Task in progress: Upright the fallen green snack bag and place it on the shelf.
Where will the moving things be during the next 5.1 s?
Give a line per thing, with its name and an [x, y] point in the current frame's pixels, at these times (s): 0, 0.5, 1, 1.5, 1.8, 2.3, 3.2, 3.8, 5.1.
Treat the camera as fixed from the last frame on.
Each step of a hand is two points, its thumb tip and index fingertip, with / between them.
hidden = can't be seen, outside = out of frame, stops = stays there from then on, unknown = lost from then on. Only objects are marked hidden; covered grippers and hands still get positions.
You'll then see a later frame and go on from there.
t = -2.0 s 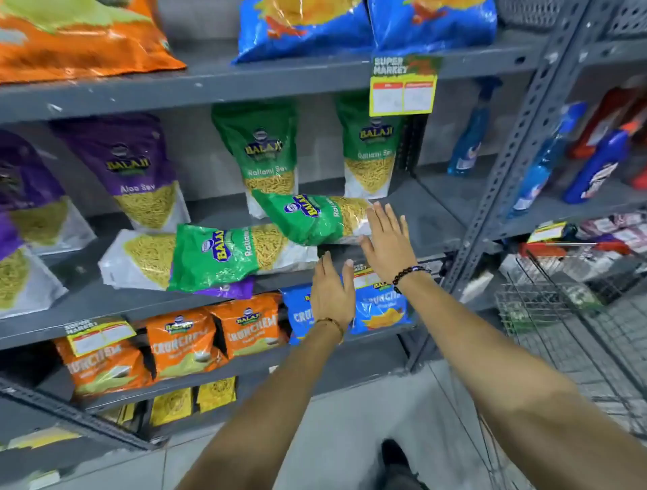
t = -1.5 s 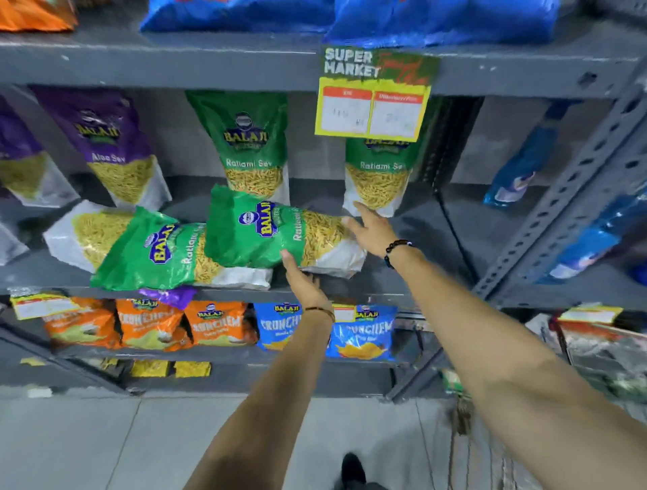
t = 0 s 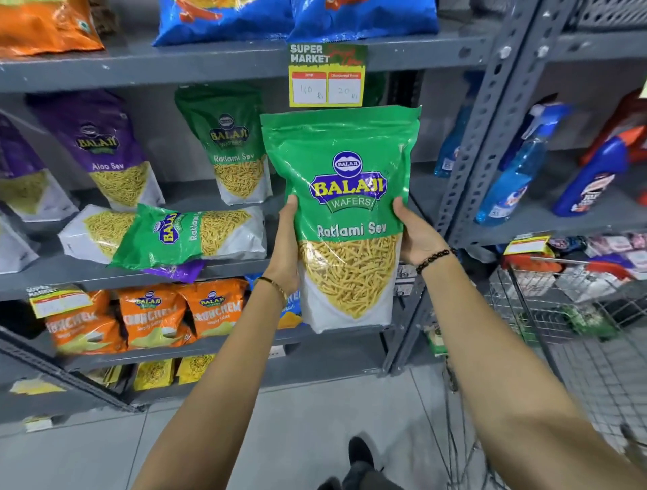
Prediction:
green Balaji Ratlami Sev bag: [344, 217] [359, 192] [361, 168] [363, 173] stops
green Balaji Ratlami Sev bag: [190, 236] [190, 236] [190, 236] [190, 236] [190, 236] [189, 234] [201, 237] [194, 201] [247, 175]
left hand: [299, 199]/[325, 200] [324, 177]/[342, 184] [330, 158]/[342, 157] [306, 186]/[309, 194] [258, 239]/[274, 247] [180, 252]/[209, 267] [179, 245]/[205, 261] [158, 194]/[181, 208] [217, 181]/[223, 188]
right hand: [401, 204]/[369, 203] [388, 180]/[379, 178] [388, 159]/[385, 158] [387, 184]/[393, 189] [336, 218]/[340, 223] [228, 202]/[238, 197] [207, 211]/[226, 211] [242, 197]/[243, 201] [284, 183]/[291, 182]

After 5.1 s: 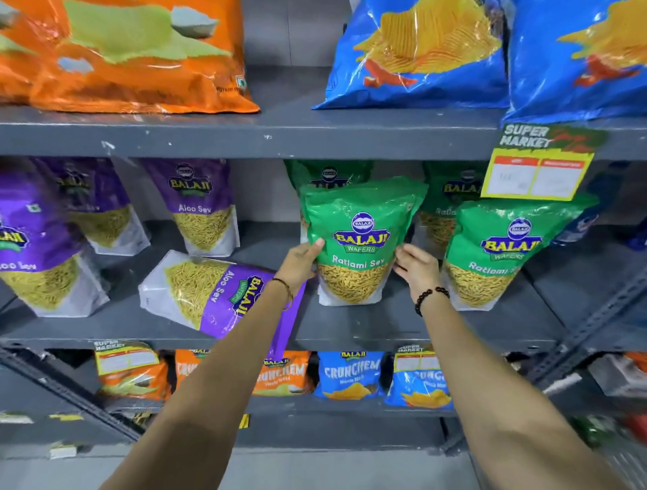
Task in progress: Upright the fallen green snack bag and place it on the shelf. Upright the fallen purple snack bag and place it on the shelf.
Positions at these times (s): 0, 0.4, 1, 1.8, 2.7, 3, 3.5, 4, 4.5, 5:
green Balaji Ratlami Sev bag: [358, 242] [371, 244] stops
purple Balaji Aloo Sev bag: [222, 298] [222, 298] [196, 305] [199, 297] [17, 297] [72, 285] [160, 249] [176, 239] [160, 248] [154, 250]
left hand: [321, 244]/[327, 255] [284, 258]/[283, 261] [170, 271]/[177, 270] [186, 275]/[179, 278] [18, 357]/[87, 328] [96, 332]/[114, 312] [165, 286]/[168, 267] [175, 302]/[172, 284] [163, 306]/[160, 293] [160, 308]/[156, 294]
right hand: [395, 253]/[398, 249] [381, 280]/[379, 276] [241, 334]/[246, 346] [224, 301]/[232, 306] [136, 291]/[153, 274] [154, 286]/[166, 273] [215, 252]/[208, 247] [201, 303]/[222, 276] [194, 310]/[216, 286] [193, 311]/[215, 289]

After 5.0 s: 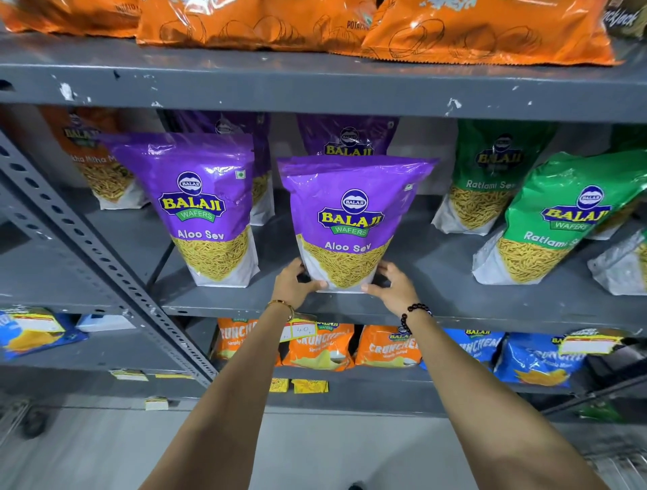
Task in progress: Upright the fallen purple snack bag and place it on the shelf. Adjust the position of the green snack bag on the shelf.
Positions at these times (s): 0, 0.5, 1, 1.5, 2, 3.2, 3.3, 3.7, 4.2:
left hand: [327, 282]/[312, 266] [323, 289]/[308, 269] [265, 301]/[255, 294] [194, 278]/[173, 263] [204, 271]/[191, 258] [199, 289]/[190, 279] [204, 297]/[200, 287] [330, 313]/[329, 304] [481, 281]/[459, 270]
right hand: [362, 286]/[373, 263] [361, 293]/[376, 263] [351, 311]/[374, 286] [242, 284]/[269, 269] [237, 280]/[249, 256] [244, 296]/[267, 268] [258, 296]/[278, 272] [395, 329]/[409, 311] [538, 298]/[554, 288]

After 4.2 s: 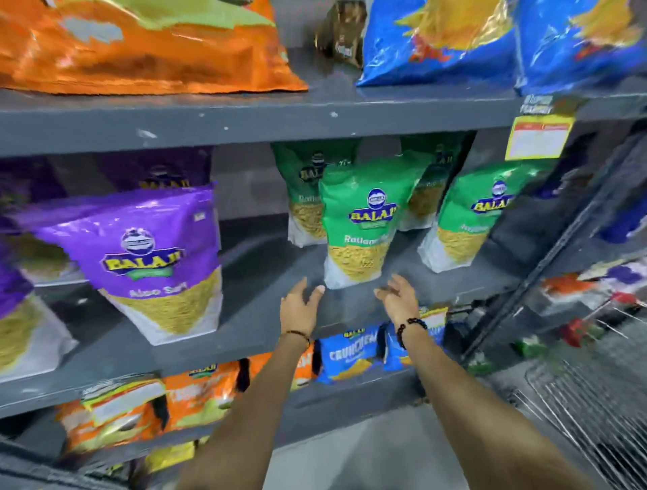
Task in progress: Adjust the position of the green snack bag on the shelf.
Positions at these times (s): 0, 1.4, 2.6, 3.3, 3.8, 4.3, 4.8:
green Balaji Ratlami Sev bag: [366, 220] [350, 232] stops
left hand: [322, 289]/[307, 282] [326, 289]/[316, 279] [331, 298]/[303, 285] [429, 292]/[405, 278] [454, 261]/[421, 242] [452, 265]/[430, 249] [453, 264]/[428, 250]
right hand: [376, 292]/[390, 278] [365, 288]/[366, 271] [370, 295]/[375, 272] [467, 277]/[489, 265] [463, 261]/[460, 237] [469, 266]/[458, 243] [471, 269]/[459, 246]

